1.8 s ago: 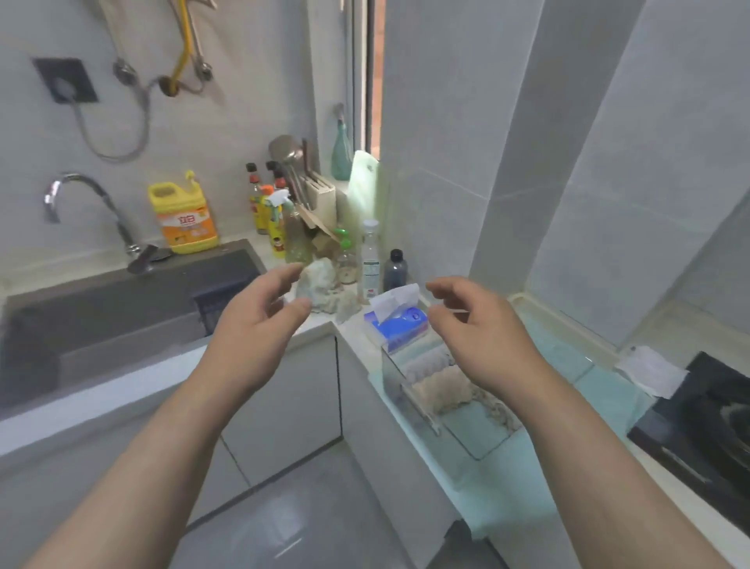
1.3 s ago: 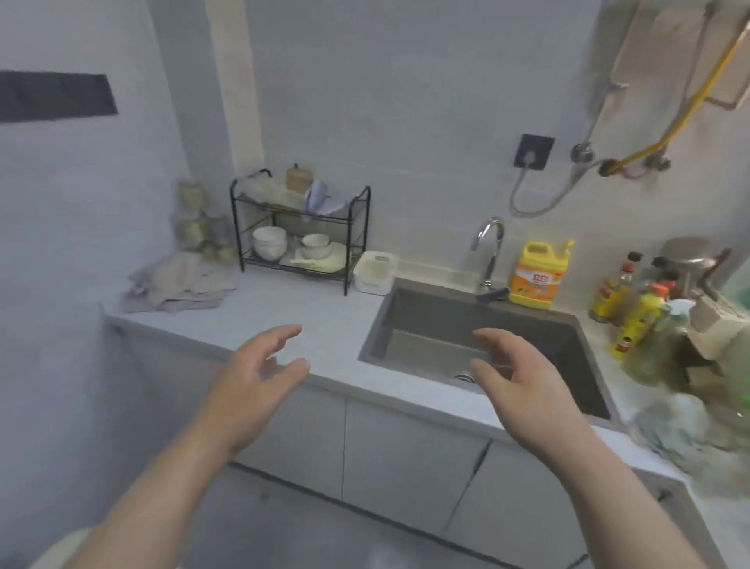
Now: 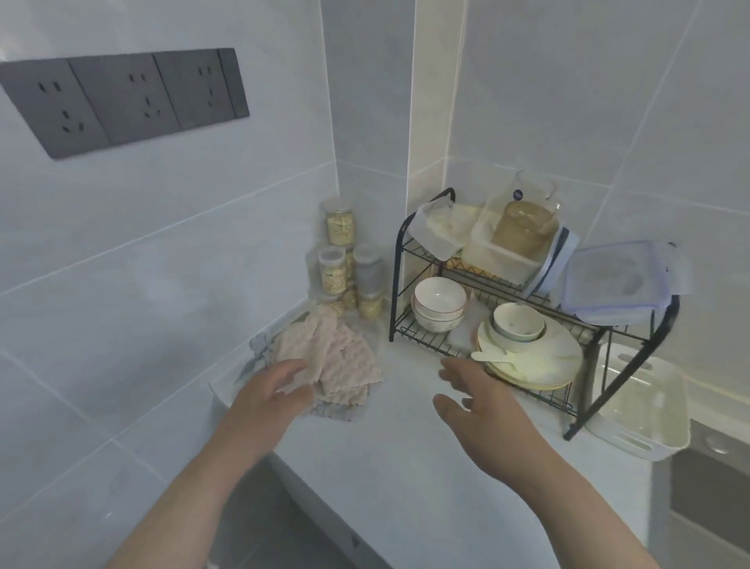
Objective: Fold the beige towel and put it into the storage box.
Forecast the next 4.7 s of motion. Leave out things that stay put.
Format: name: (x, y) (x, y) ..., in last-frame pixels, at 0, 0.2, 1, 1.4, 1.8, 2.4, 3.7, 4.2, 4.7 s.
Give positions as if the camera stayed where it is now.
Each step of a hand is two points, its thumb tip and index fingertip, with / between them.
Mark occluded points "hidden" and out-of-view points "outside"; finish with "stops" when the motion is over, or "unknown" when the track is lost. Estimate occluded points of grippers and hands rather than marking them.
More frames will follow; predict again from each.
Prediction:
beige textured towel: (319, 346) (319, 346) (313, 340) (311, 319) (296, 300) (368, 399) (439, 476) (453, 460) (447, 454)
left hand: (316, 383)/(313, 357) (303, 361)/(304, 341) (291, 344)/(290, 350) (286, 310)/(287, 318) (270, 267)/(271, 274) (274, 317)/(271, 308) (394, 435)/(407, 415) (419, 381)/(417, 387) (401, 379)/(406, 384)
right hand: (436, 393)/(436, 358) (390, 363)/(394, 339) (317, 354)/(313, 340) (333, 335)/(331, 328) (324, 320)/(327, 323) (429, 390)/(437, 400) (490, 492)/(492, 489) (527, 453)/(531, 452) (541, 471)/(532, 458)

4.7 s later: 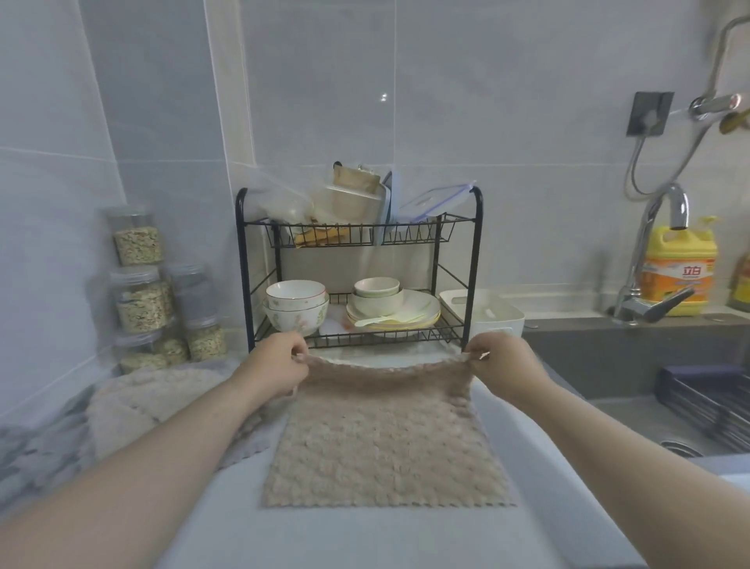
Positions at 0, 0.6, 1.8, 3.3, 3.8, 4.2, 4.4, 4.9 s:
beige textured towel: (384, 434) (386, 463) (403, 452) (371, 444) (369, 445) (371, 460) (370, 457) (358, 465)
left hand: (297, 362)/(306, 364) (267, 484)/(274, 486) (329, 455)/(334, 446) (342, 453)/(340, 479) (341, 486)/(362, 425) (337, 463)/(338, 483) (360, 476)/(357, 464) (340, 441)/(333, 408)
right hand: (475, 359)/(462, 354) (516, 488)/(496, 475) (504, 422)/(505, 408) (407, 468)/(407, 420) (408, 463)/(388, 418) (411, 476)/(376, 430) (408, 471)/(391, 439) (386, 462)/(372, 432)

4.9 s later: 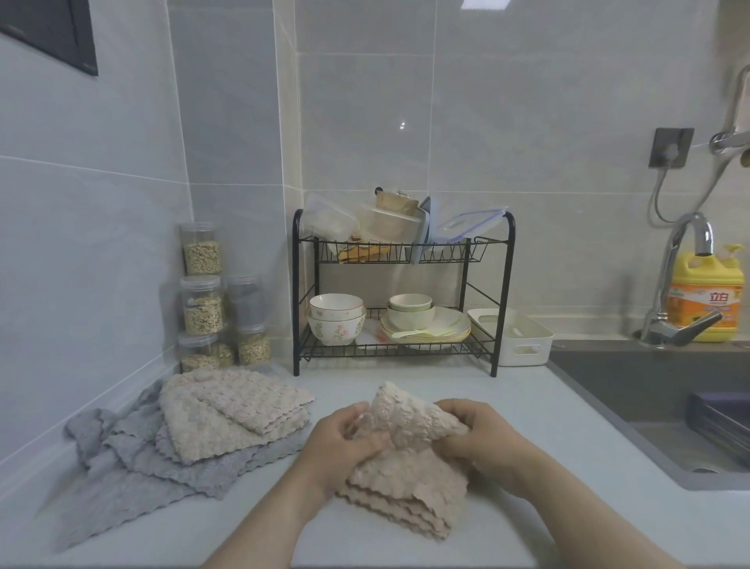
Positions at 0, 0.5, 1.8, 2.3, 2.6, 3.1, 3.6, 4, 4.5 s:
beige textured towel: (408, 458) (402, 437) (400, 432) (397, 430) (397, 447) (396, 448) (484, 305) outside outside
left hand: (393, 434)/(383, 407) (375, 430)/(376, 417) (372, 450)/(360, 436) (366, 440)/(357, 413) (366, 442)/(367, 426) (367, 387)/(369, 377) (445, 168)/(446, 216) outside outside
right hand: (434, 455)/(420, 429) (427, 430)/(423, 430) (435, 440)/(434, 418) (432, 433)/(433, 417) (432, 431)/(431, 416) (430, 383)/(437, 370) (535, 203)/(538, 206) outside unknown

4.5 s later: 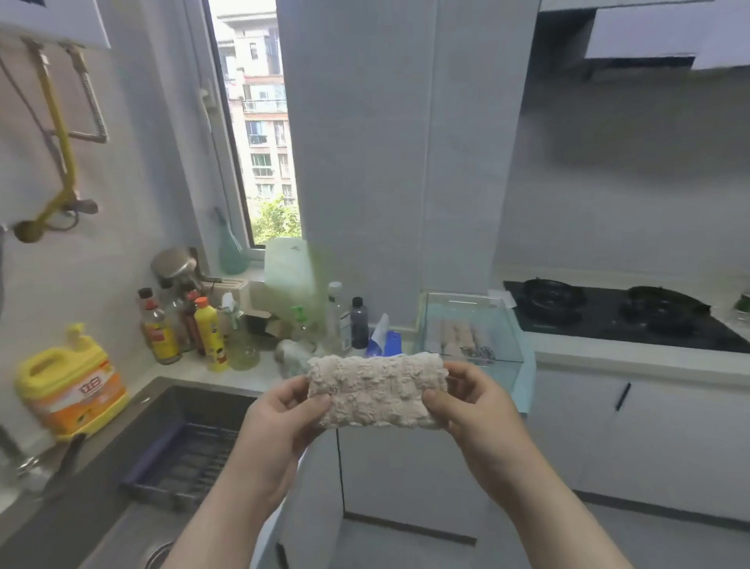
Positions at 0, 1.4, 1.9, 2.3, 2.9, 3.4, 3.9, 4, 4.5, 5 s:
beige textured towel: (376, 391) (481, 390) (478, 383) (475, 377) (470, 367) (470, 367) hidden hidden hidden hidden
left hand: (327, 404)/(335, 380) (458, 333)/(458, 336) unknown
right hand: (423, 399)/(423, 371) (481, 348)/(490, 351) unknown

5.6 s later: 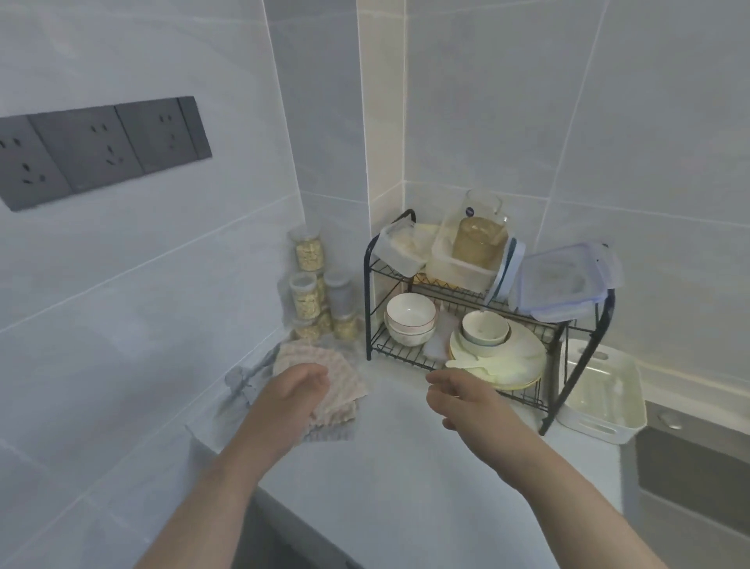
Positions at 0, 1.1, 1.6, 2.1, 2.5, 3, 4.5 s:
beige textured towel: (326, 378) (317, 381) (313, 381) (353, 433) (409, 505) (418, 487) (413, 499)
left hand: (328, 373)/(334, 366) (309, 370)/(311, 370) (306, 388)/(291, 375) (276, 387)/(267, 391) (371, 427)/(375, 405) (378, 480)/(402, 440) (330, 481)/(333, 487)
right hand: (429, 391)/(424, 376) (340, 379)/(335, 375) (318, 362)/(312, 362) (405, 421)/(397, 421) (473, 491)/(489, 473) (445, 503)/(464, 466) outside

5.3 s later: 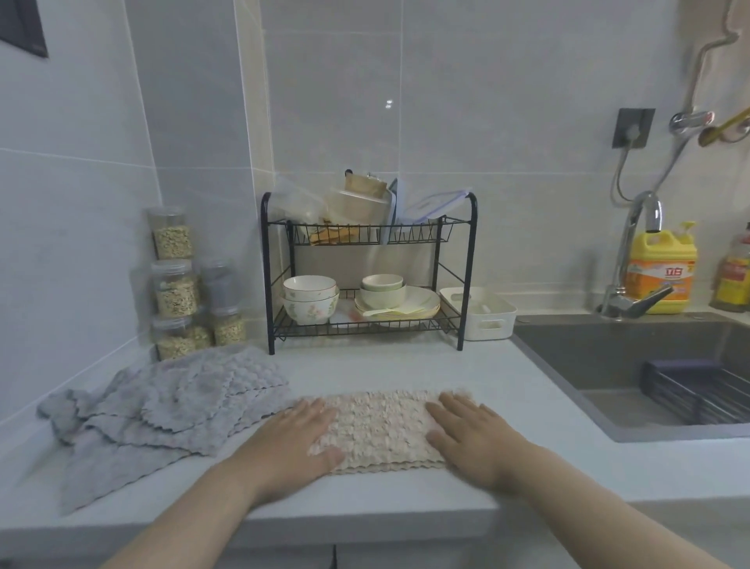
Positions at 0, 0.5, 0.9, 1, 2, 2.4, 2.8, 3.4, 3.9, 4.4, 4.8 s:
beige textured towel: (384, 431) (388, 428) (410, 423) (405, 422) (371, 424) (373, 420) (373, 419) (377, 421) (380, 415) (385, 421) (388, 419)
left hand: (343, 450)/(337, 400) (326, 428)/(309, 391) (331, 428)/(321, 397) (326, 428)/(320, 398) (342, 413)/(336, 434) (344, 423)/(335, 438) (345, 432)/(342, 437) (365, 431)/(357, 388) (376, 438)/(371, 387) (364, 416)/(365, 385) (375, 395)/(331, 362)
right hand: (431, 427)/(429, 398) (462, 402)/(468, 404) (472, 366)/(463, 337) (434, 353)/(425, 332) (387, 437)/(408, 426) (417, 431)/(414, 412) (417, 419)/(417, 418) (398, 399)/(392, 382) (404, 409)/(415, 380) (409, 408)/(420, 393) (416, 408)/(406, 376)

